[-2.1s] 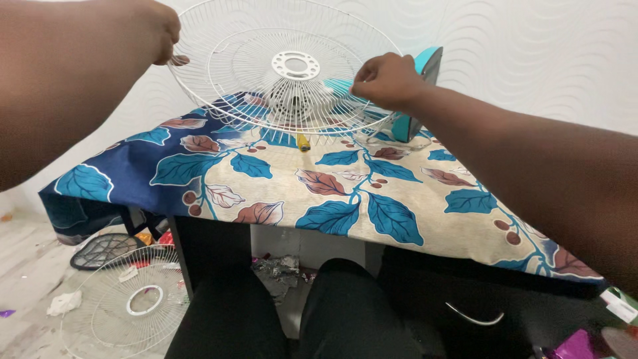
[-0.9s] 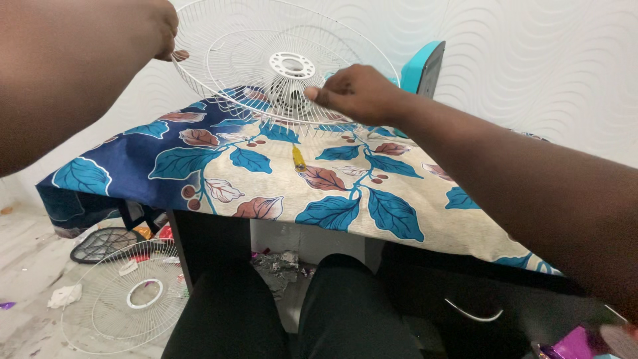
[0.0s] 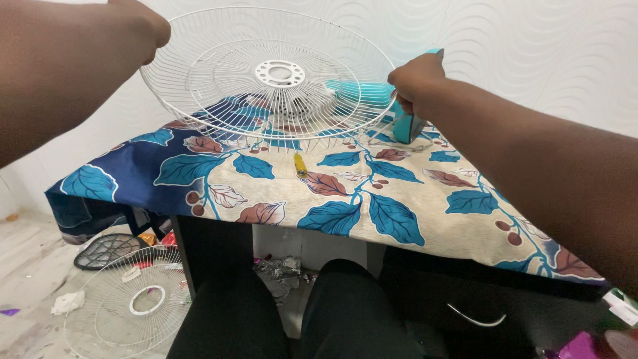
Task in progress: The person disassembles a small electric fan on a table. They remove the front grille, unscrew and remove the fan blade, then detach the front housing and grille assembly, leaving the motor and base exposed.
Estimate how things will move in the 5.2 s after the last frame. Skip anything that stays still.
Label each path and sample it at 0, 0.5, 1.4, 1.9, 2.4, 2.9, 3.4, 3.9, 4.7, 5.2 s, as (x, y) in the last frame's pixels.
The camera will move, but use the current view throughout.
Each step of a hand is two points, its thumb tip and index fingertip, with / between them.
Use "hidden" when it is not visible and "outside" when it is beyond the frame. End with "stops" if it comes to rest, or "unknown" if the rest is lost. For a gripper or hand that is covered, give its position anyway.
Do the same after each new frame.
white wire rear fan grille: (279, 74) (315, 60) (411, 64) (509, 72) (599, 103) (606, 130) (603, 142) (593, 149) (593, 151) (586, 152)
left hand: (120, 68)/(117, 73) (150, 63)/(147, 68) (256, 58)/(252, 63) (334, 58)/(328, 64) (404, 62)/(398, 68) (460, 76)/(454, 82) (473, 95)/(464, 98) (477, 107)/(465, 104) (483, 112)/(475, 106) (462, 90)/(471, 81)
right hand: (390, 78)/(396, 86) (431, 60)/(437, 74) (528, 63)/(534, 82) (632, 82)/outside outside outside outside outside outside outside

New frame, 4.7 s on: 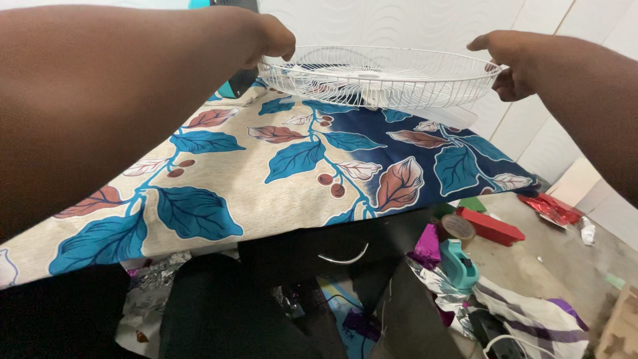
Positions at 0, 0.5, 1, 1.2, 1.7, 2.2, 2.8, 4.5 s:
white wire rear fan grille: (374, 76) (248, 66) stops
white fan motor housing: (35, 68) (35, 68) (35, 68) (35, 68) (19, 62) (28, 61) (30, 60) outside
turquoise fan base and stand: (233, 84) (233, 84) (233, 84) (233, 84) (233, 84) (233, 84) (233, 84) (142, 29)
left hand: (290, 46)/(283, 40) (252, 21)/(261, 8) outside outside outside (30, 84)/outside (35, 82)/outside outside
right hand: (475, 46)/(487, 71) outside outside (77, 34)/(91, 32) (50, 35)/(61, 47) (75, 45)/(78, 51) (66, 53)/(66, 56) (65, 16)/(73, 30)

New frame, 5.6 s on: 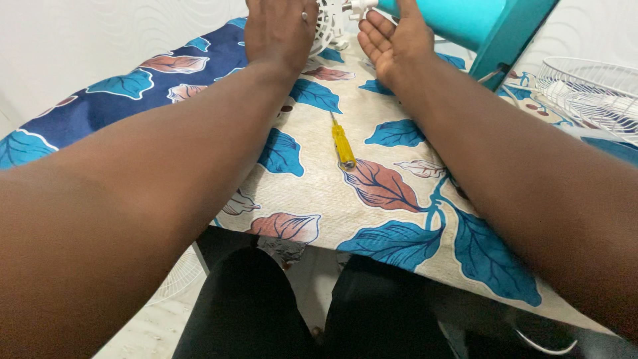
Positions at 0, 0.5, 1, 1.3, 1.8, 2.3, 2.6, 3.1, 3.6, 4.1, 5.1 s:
white fan motor housing: (321, 22) (321, 22) (320, 21) (316, 20) (316, 20) (315, 18) (315, 17) (314, 17) (315, 17) (305, 16) (310, 15)
turquoise fan base and stand: (488, 25) (488, 25) (485, 24) (483, 25) (485, 23) (484, 23) (486, 22) (488, 23) (497, 20) (516, 22) (471, 33)
left hand: (311, 4)/(303, 7) outside/(299, 3) outside/(297, 1) outside outside/(290, 1) outside outside outside outside/(284, 1) outside outside
right hand: outside/(389, 13) outside/(387, 10) outside/(383, 11) outside/(390, 7) outside/(382, 8) outside/(392, 5) outside/(393, 6) outside/(385, 2) outside/(400, 11) outside/(408, 9) (403, 18)/(389, 42)

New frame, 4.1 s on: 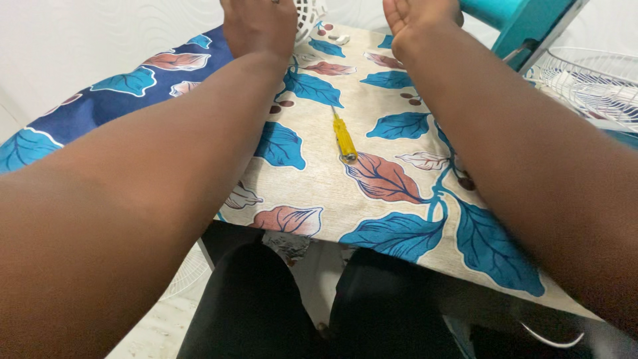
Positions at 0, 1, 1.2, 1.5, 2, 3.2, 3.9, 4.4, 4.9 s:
white fan motor housing: (302, 13) (307, 13) (307, 13) (312, 12) (318, 11) (330, 6) (321, 7) (318, 11) (315, 10)
turquoise fan base and stand: (513, 16) (469, 28) stops
left hand: outside outside outside outside outside (333, 55)/outside (318, 46)/outside (324, 44)/outside (325, 42)/outside
right hand: outside/(405, 5) (400, 14)/(386, 38) (386, 7)/(369, 30) (351, 1)/(346, 3) outside outside (384, 5)/(377, 18) (355, 41)/(355, 52) (333, 76)/(332, 69)

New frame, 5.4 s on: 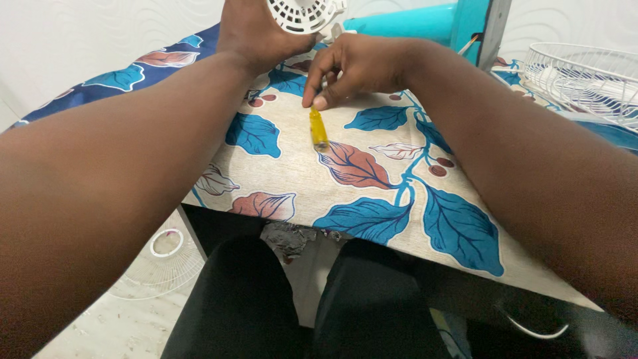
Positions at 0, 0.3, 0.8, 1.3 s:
yellow screwdriver: (317, 127) (292, 94) (346, 62) (354, 54)
white fan motor housing: (303, 10) (302, 9) (307, 17) (313, 22)
left hand: (314, 38)/outside (314, 38)/outside (316, 52)/outside (323, 65)/outside
right hand: (318, 109)/(308, 102) (319, 70)/(318, 69) (332, 8)/(331, 19) (337, 33)/(329, 25)

